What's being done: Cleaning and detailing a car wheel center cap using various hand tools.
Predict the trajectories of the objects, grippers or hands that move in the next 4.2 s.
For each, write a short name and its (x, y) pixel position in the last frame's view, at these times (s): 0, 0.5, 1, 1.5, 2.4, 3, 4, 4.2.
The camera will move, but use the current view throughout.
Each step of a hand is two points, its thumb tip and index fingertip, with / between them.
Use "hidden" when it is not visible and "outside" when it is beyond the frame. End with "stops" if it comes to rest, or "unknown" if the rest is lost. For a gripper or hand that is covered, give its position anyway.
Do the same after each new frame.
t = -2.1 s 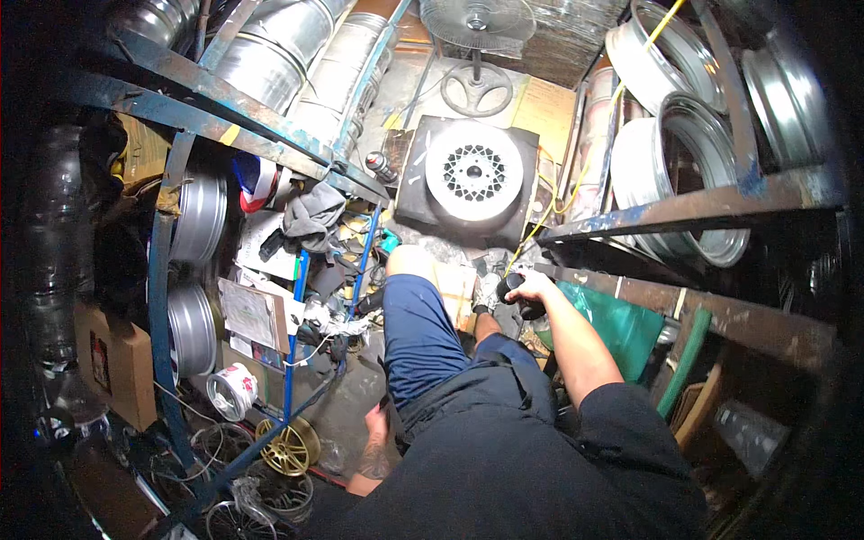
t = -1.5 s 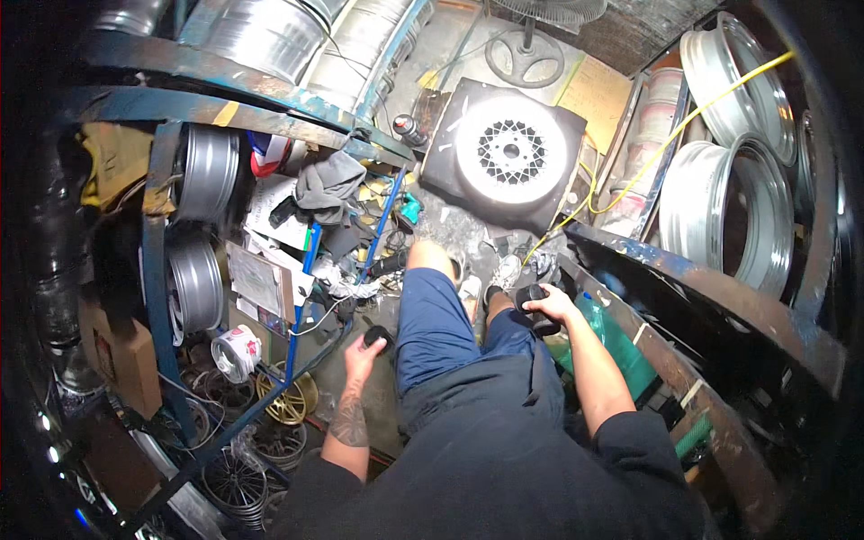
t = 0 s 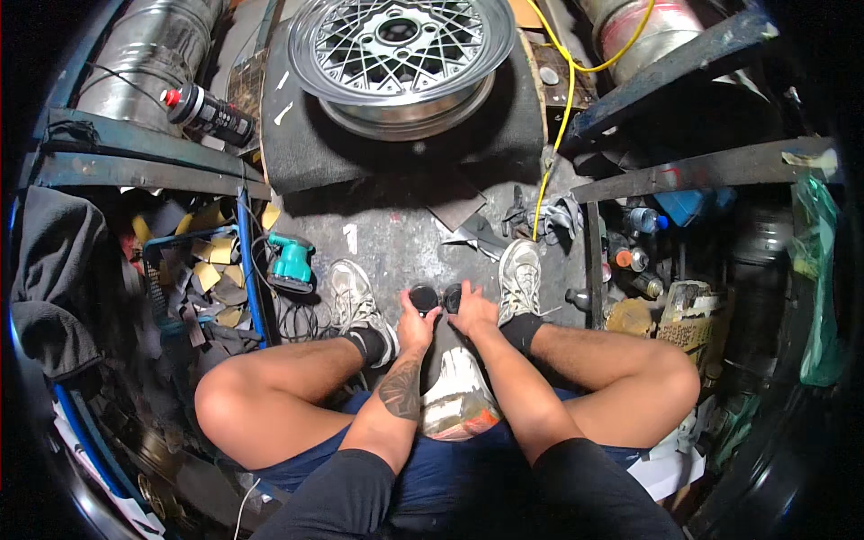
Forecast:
black wheel center cap: (454, 296) (448, 283) (442, 269) stops
red air blow gun: hidden hidden hidden (516, 488) (525, 484) (530, 482) (577, 498) (547, 526)
handful of small metal parts: hidden hidden hidden hidden hidden (462, 330) (460, 314) (445, 309)
left hand: (438, 308)/(406, 289) (411, 320)/(416, 323) (437, 327)/(443, 329) (452, 324)/(452, 328) (434, 329)/(449, 330) (452, 312)/(473, 306) (450, 297)/(465, 294) (434, 294)/(447, 288)
right hand: (450, 316)/(472, 281) (434, 247)/(438, 239) (503, 193)/(500, 184) (544, 441)/(543, 448) (487, 471)/(481, 466) (541, 474)/(535, 467) (564, 500)/(573, 495) (530, 522)/(541, 517)

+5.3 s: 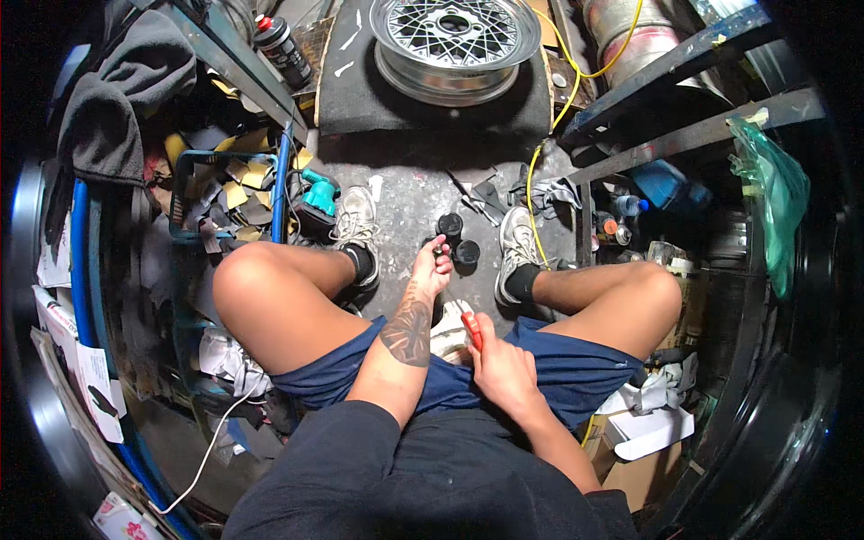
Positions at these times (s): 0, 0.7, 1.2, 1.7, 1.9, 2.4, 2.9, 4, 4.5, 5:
red air blow gun: (471, 327) (490, 329) (503, 312) (496, 277) (496, 274) (488, 277) (498, 274) (487, 275) (490, 274) (467, 273)
left hand: (439, 239)/(444, 239) (472, 279)/(474, 271) (463, 280)/(462, 279) (465, 288)/(464, 286) (463, 289)/(466, 287) (461, 287)/(468, 267) (457, 285)/(460, 256) (459, 292)/(459, 259) (456, 292)/(457, 259) (459, 290)/(452, 260)
right hand: (473, 348)/(483, 317) (495, 351)/(503, 321) (503, 332)/(513, 309) (492, 296)/(505, 280) (491, 290)/(505, 275) (484, 297)/(497, 276) (492, 290)/(506, 276) (482, 293)/(495, 275) (485, 292)/(499, 275) (464, 292)/(476, 271)

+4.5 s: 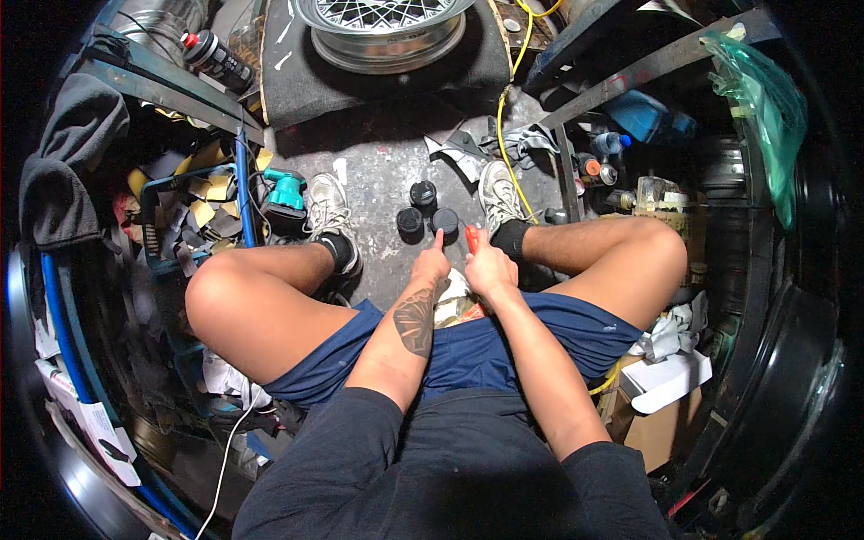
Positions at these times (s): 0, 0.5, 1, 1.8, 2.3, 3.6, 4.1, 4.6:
red air blow gun: (471, 239) (447, 242) (439, 243) (426, 243) (436, 237) (433, 235) (433, 237) (450, 222)
left hand: (443, 263)/(438, 228) (446, 260)/(433, 231) (440, 260)/(408, 224) (434, 255)/(414, 235) (439, 257)/(410, 227) (433, 253)/(410, 226) (436, 256)/(409, 227) (430, 240)/(410, 209)
right hand: (469, 258)/(482, 238) (448, 262)/(457, 238) (440, 262)/(449, 236) (429, 260)/(433, 237) (436, 255)/(445, 232) (434, 252)/(441, 229) (435, 254)/(441, 233) (447, 240)/(459, 218)

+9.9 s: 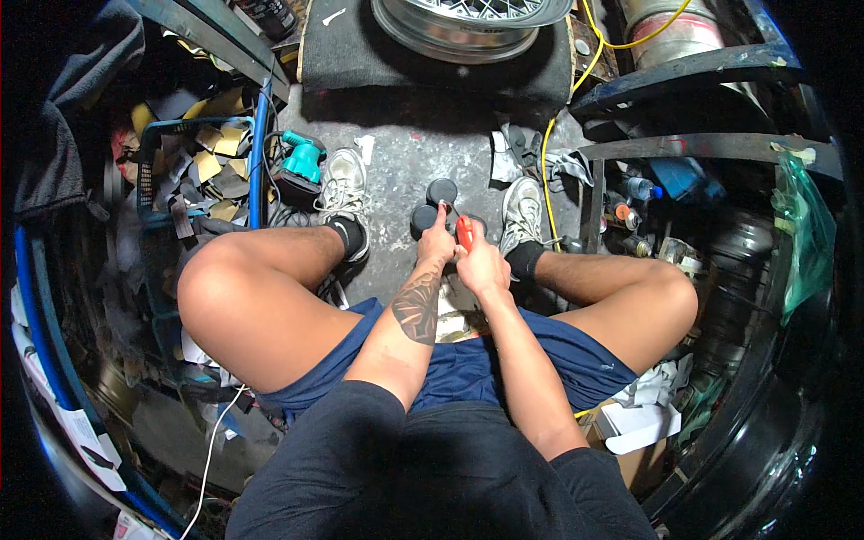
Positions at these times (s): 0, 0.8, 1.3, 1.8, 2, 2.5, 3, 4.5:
black wheel center cap: (441, 193) (441, 193) (442, 192) (439, 193) (443, 193) (441, 192) (442, 192) (382, 221)
red air blow gun: (464, 232) (471, 224) (476, 226) (465, 228) (470, 232) (469, 233) (478, 223) (447, 250)
left hand: (450, 238)/(442, 203) (451, 239)/(441, 200) (448, 236)/(441, 200) (457, 243)/(445, 203) (460, 243)/(449, 204) (459, 247)/(447, 205) (456, 240)/(446, 204) (442, 255)/(422, 221)
right hand: (462, 247)/(475, 224) (465, 238)/(482, 216) (470, 242)/(487, 217) (459, 243)/(476, 219) (464, 247)/(480, 224) (463, 250)/(479, 225) (472, 236)/(488, 214) (446, 270)/(457, 247)

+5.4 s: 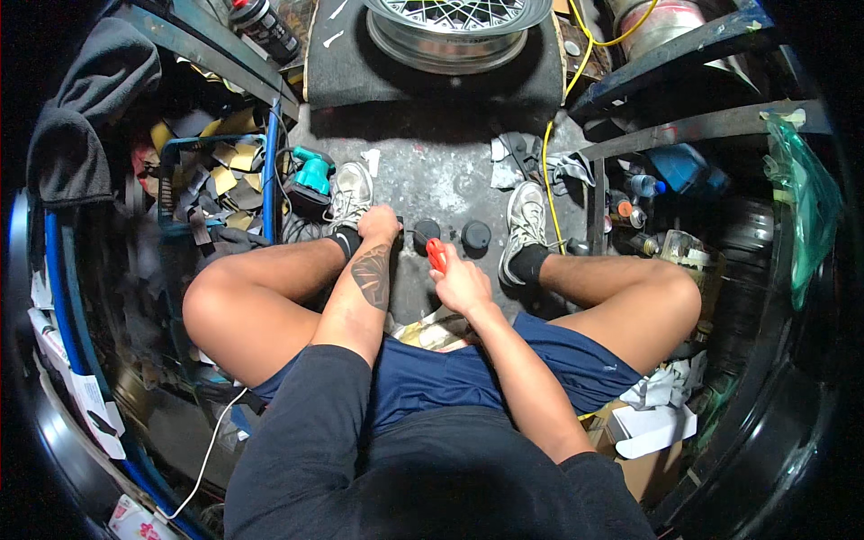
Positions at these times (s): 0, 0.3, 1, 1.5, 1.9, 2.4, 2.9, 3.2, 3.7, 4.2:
black wheel center cap: (397, 224) (399, 228) (402, 206) hidden hidden hidden hidden hidden hidden hidden
red air blow gun: (436, 255) (437, 254) (439, 242) (464, 240) (448, 238) (422, 231) (389, 144) (439, 250) (451, 257) (451, 257)
low work stand with black mat: (429, 85) (429, 85) (429, 85) (429, 85) (429, 85) (429, 85) (429, 85) (429, 85) (379, 88) (381, 48)
left hand: (400, 225)/(387, 219) (407, 229)/(385, 223) (404, 225)/(395, 192) (395, 208)/(393, 202) (371, 158)/(363, 144) (358, 95)/(348, 95) (321, 108)/(331, 109) (329, 121)/(332, 121) (361, 67)/(331, 50) (365, 32)/(339, 18)
right hand: (437, 274)/(448, 252) (438, 273)/(449, 256) (435, 258)/(450, 234) (458, 255)/(474, 230) (444, 265)/(454, 225) (423, 281)/(424, 240) (462, 209)/(442, 202) (443, 288)/(457, 273) (529, 102)/(542, 78) (511, 62)/(531, 35)

